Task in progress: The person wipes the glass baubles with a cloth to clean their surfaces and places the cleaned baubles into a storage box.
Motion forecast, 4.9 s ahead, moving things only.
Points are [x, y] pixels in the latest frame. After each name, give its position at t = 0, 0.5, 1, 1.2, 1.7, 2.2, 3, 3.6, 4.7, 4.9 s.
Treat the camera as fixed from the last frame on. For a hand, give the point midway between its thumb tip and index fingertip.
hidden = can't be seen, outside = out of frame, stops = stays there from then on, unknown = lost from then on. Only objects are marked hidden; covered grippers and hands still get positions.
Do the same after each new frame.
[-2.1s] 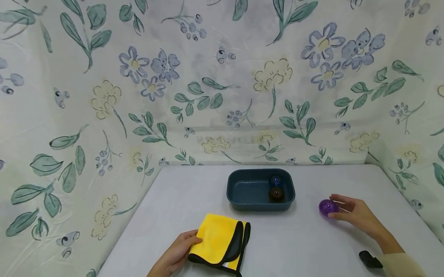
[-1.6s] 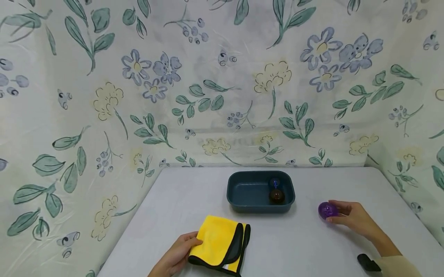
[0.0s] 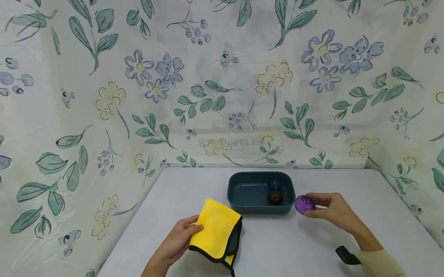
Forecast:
yellow cloth with black trim: [217, 229] [215, 207] [227, 191] [234, 188] [247, 195] [245, 199] [247, 206] [246, 207] [246, 199] [246, 198]
purple glass bauble: [305, 205] [294, 196] [279, 190] [272, 190] [261, 195] [257, 201] [257, 196] [259, 194] [260, 200] [260, 201]
left hand: [195, 218] [193, 198] [208, 182] [217, 180] [234, 187] [235, 190] [237, 201] [236, 200] [232, 190] [233, 189]
right hand: [292, 201] [283, 194] [268, 188] [260, 188] [249, 194] [245, 198] [246, 193] [248, 192] [245, 199] [245, 201]

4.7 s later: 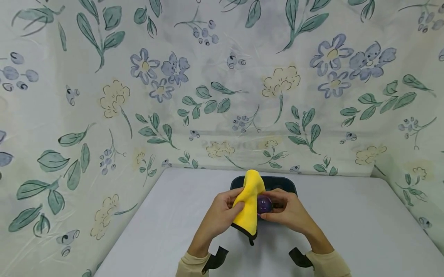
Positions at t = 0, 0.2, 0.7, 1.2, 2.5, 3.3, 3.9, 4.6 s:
left hand: [235, 193] [236, 193] [237, 194] [239, 196] [239, 192] [241, 193] [243, 199] [240, 203]

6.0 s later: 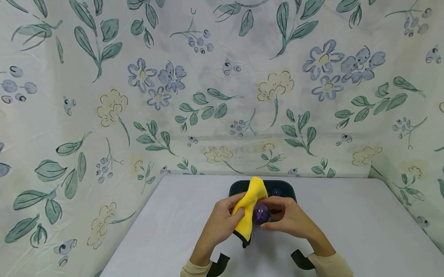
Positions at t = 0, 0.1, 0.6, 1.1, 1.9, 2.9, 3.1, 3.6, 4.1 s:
purple glass bauble: [261, 214] [260, 214] [259, 214] [260, 210] [262, 202] [265, 206] [265, 207] [261, 213] [259, 214]
right hand: [247, 212] [247, 213] [246, 213] [248, 207] [252, 200] [252, 205] [252, 206] [247, 212] [246, 212]

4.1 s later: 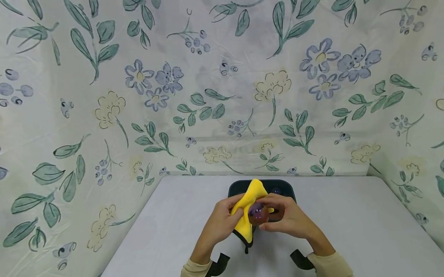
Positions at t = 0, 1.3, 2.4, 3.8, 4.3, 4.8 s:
purple glass bauble: [258, 214] [263, 202] [266, 204] [262, 214] [260, 217] [259, 215]
right hand: [245, 212] [252, 200] [253, 203] [248, 213] stops

